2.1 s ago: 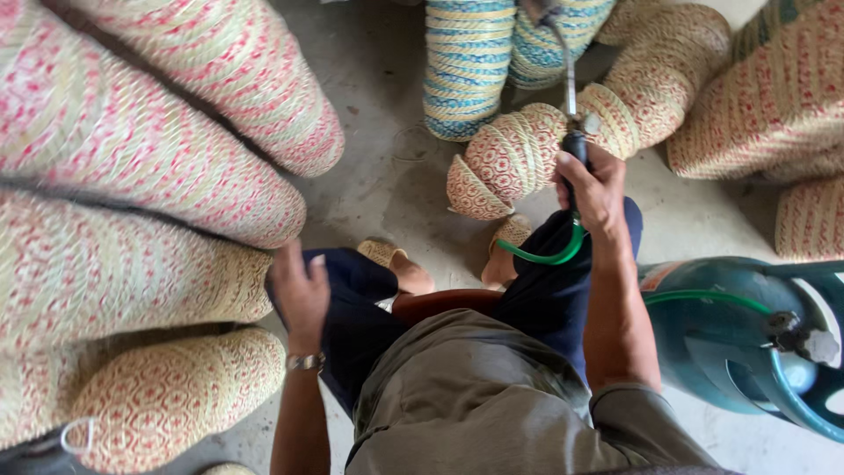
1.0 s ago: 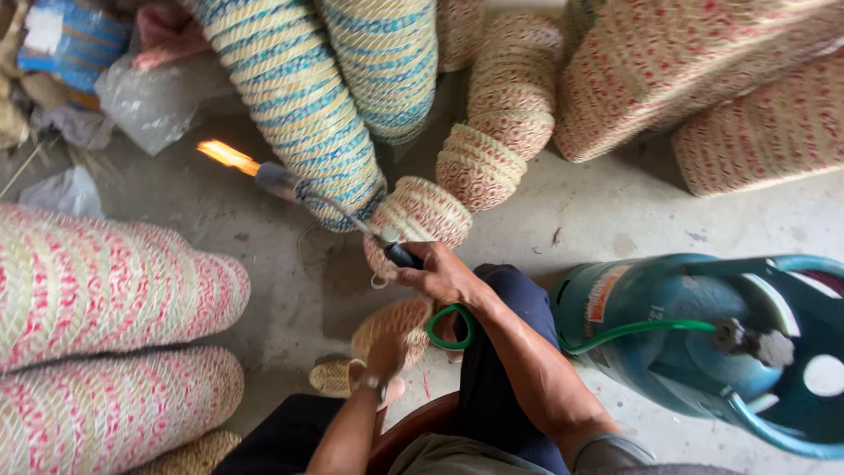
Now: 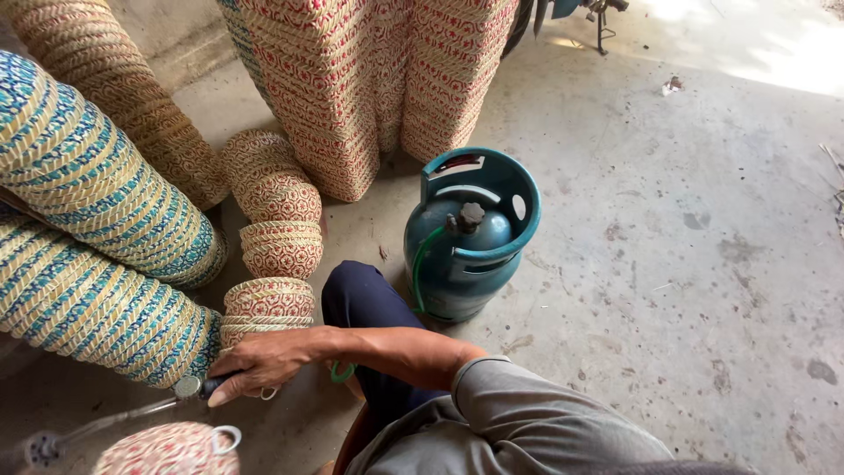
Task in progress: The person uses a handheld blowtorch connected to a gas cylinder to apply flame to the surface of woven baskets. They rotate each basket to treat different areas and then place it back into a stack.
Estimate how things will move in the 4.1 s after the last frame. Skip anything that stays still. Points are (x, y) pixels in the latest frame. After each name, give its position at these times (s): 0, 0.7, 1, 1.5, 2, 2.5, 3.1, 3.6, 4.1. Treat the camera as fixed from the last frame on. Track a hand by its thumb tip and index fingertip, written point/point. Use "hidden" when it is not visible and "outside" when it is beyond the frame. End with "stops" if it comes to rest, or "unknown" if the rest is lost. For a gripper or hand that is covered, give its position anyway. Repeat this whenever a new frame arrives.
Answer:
gas blowtorch with green hose: (158, 401) (207, 437) (215, 431) (214, 421) (209, 412) (205, 418) (192, 439) (238, 421) outside
red-patterned woven basket with loop: (166, 453) outside outside outside outside outside outside outside outside
left hand: (188, 401)/(193, 388) outside outside outside outside outside outside outside outside
right hand: (216, 402)/(237, 395) (284, 414)/(294, 411) (273, 407)/(304, 406) (279, 412)/(311, 411) (276, 397)/(304, 397) (270, 399)/(306, 396) (251, 424)/(292, 411) (290, 402)/(323, 397) (250, 462)/(282, 444)

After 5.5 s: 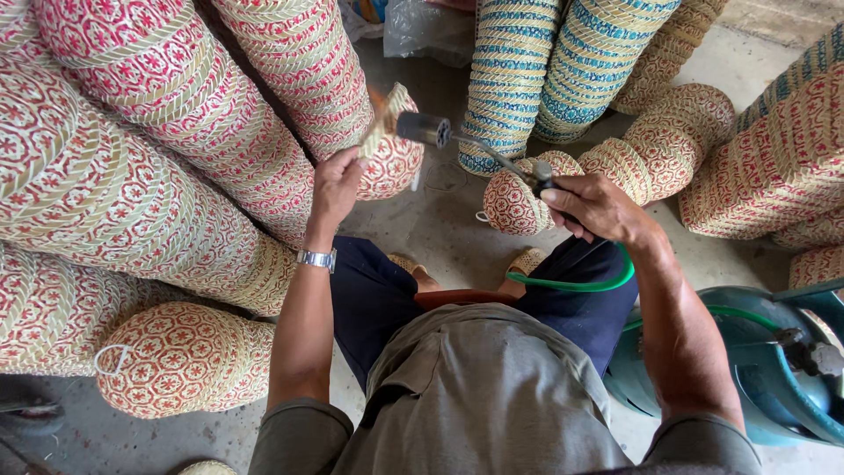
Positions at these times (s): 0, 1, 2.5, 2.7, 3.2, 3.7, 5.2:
gas blowtorch with green hose: (512, 165) (513, 143) (516, 163) (469, 189) (458, 210) (475, 192) (517, 187)
red-patterned woven basket with loop: (389, 145) (376, 127) (445, 176) (429, 153) (353, 133) (343, 143) (382, 125)
left hand: (365, 162)/(371, 161) (387, 200)/(393, 195) (396, 202)/(398, 196) (396, 200)/(391, 185) (359, 194)/(336, 178) (361, 205)/(340, 190) (345, 167)/(340, 150)
right hand: (547, 191)/(559, 217) (535, 175)/(549, 200) (522, 201)/(532, 207) (493, 226)/(500, 215) (493, 246)/(496, 221) (497, 243)/(505, 226) (536, 226)/(546, 245)

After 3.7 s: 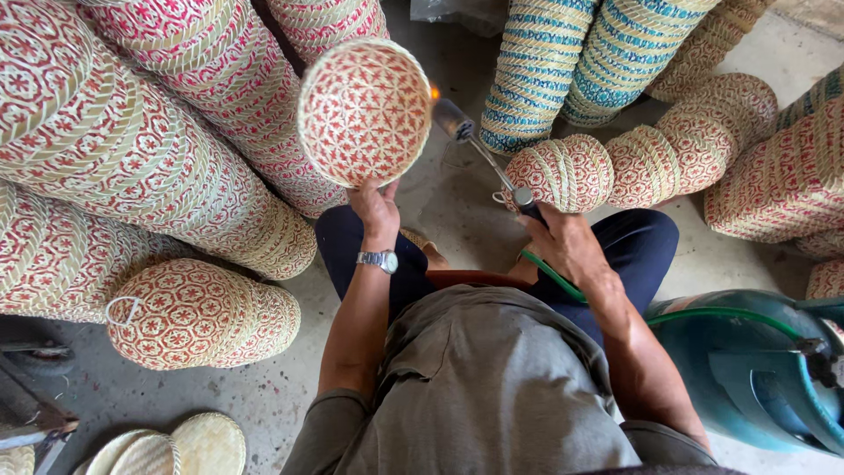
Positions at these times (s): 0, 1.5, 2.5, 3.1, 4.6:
gas blowtorch with green hose: (501, 173) (546, 171) (535, 147) (565, 175) (556, 184)
red-patterned woven basket with loop: (365, 113) (408, 96) (443, 115) (408, 120) (398, 130)
left hand: (379, 179)/(359, 162) (367, 138)/(363, 119) (400, 151)/(403, 145) (356, 125)/(350, 141) (344, 130)/(346, 112)
right hand: (520, 227)/(529, 211) (562, 213)/(570, 233) (542, 190)/(558, 202) (578, 216)/(582, 241) (583, 217)/(588, 242)

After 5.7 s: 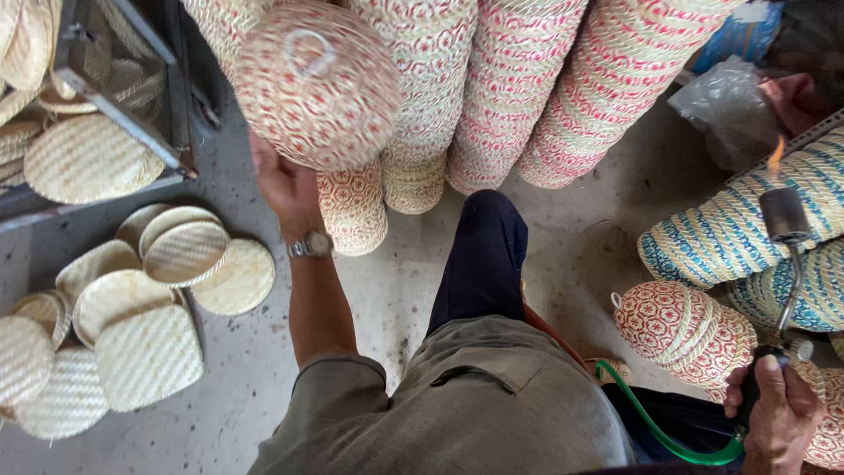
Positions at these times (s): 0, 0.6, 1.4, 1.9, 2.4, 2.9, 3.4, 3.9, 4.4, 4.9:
gas blowtorch with green hose: (789, 310) (770, 309) (760, 304) (766, 294) (778, 301) (816, 272) (787, 259) (793, 268) (802, 272) (764, 268)
red-patterned woven basket with loop: (316, 86) (314, 147) (327, 148) (331, 158) (293, 160) stops
red-patterned woven basket with loop: (659, 321) (659, 321) (659, 321) (659, 321) (659, 321) (659, 321) (659, 321) (667, 305) (626, 300) (569, 294)
red-patterned woven basket with loop: hidden hidden hidden hidden hidden (678, 332) (678, 332) (707, 337) (682, 280) (641, 255)
red-patterned woven basket with loop: hidden hidden hidden hidden hidden (655, 321) (655, 321) (659, 326) (609, 295) (549, 284)
left hand: (263, 140)/(258, 115) (277, 181)/(276, 165) (331, 149)/(279, 137) (352, 162)/(293, 137) (344, 163)/(294, 146) (605, 268)/(606, 250) (668, 344)/(708, 334) (682, 349)/(733, 351) (656, 333)/(659, 324) (559, 287)/(561, 285)
right hand: (769, 357)/(742, 373) (752, 355)/(734, 365) (743, 353)/(731, 361) (747, 343)/(733, 350) (739, 348)/(726, 358) (776, 302)/(762, 316) (761, 291)/(756, 296) (770, 297)/(764, 308) (773, 300)/(767, 304) (728, 296)/(738, 311)

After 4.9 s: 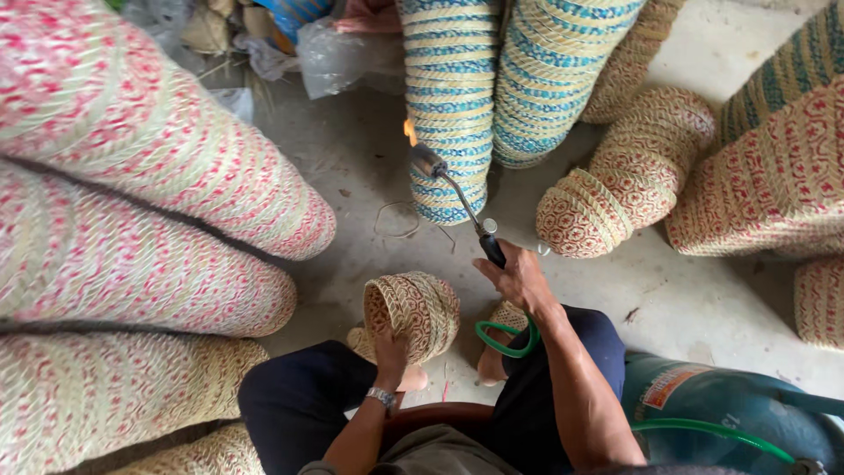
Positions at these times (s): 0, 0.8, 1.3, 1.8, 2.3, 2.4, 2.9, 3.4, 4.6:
gas blowtorch with green hose: (472, 214) (423, 298) (491, 303) (448, 371) (442, 406) (442, 413) (445, 417) (426, 436) (421, 424)
red-patterned woven basket with loop: (425, 314) (395, 343) (405, 347) (259, 318) (225, 323) (220, 331) (213, 313) (200, 284) (233, 313)
red-patterned woven basket with loop: (393, 314) outside stops
red-patterned woven basket with loop: (409, 317) (409, 356) (405, 391) (400, 444) stops
left hand: (408, 333)/(408, 326) (395, 343)/(405, 350) (384, 373)/(388, 362) (145, 375)/(169, 402) (79, 396)/(110, 418) (68, 412)/(101, 403) (65, 411)/(98, 360) (96, 398)/(121, 342) (116, 367)/(157, 380)
right hand: (476, 263)/(495, 260) (407, 353)/(451, 329) (476, 335)/(498, 334) (490, 414)/(508, 432) (487, 454)/(511, 460) (490, 455)/(513, 464) (492, 459)/(519, 471) outside outside

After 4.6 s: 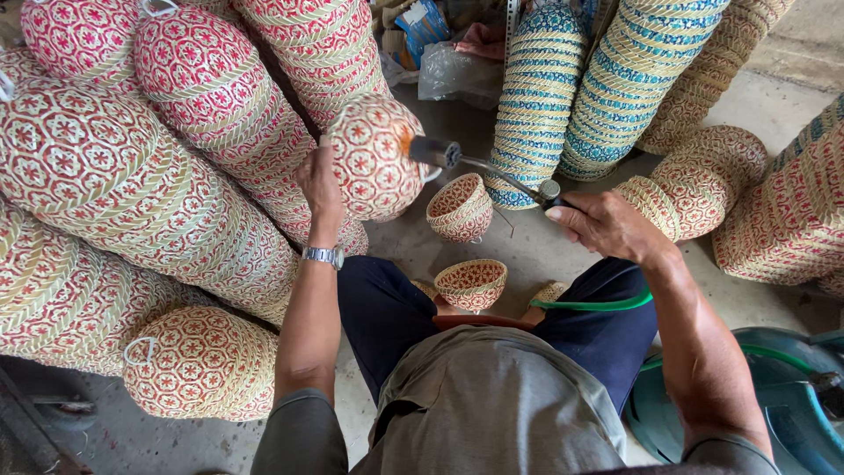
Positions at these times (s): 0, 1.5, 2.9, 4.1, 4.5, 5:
gas blowtorch with green hose: (518, 183) (504, 207) (508, 205) (539, 165) (528, 170) (489, 213)
red-patterned woven basket with loop: (374, 157) (367, 150) (343, 147) (460, 215) (481, 254) (442, 190)
left hand: (321, 141)/(334, 166) (322, 174)/(334, 165) (381, 207)/(384, 194) (514, 269)/(510, 239) (454, 214)/(450, 182) (403, 218)/(409, 215)
right hand: (551, 215)/(571, 234) (539, 235)/(558, 253) (540, 234)/(556, 242) (521, 212)/(537, 218) (526, 222)/(549, 218) (519, 242)/(529, 246)

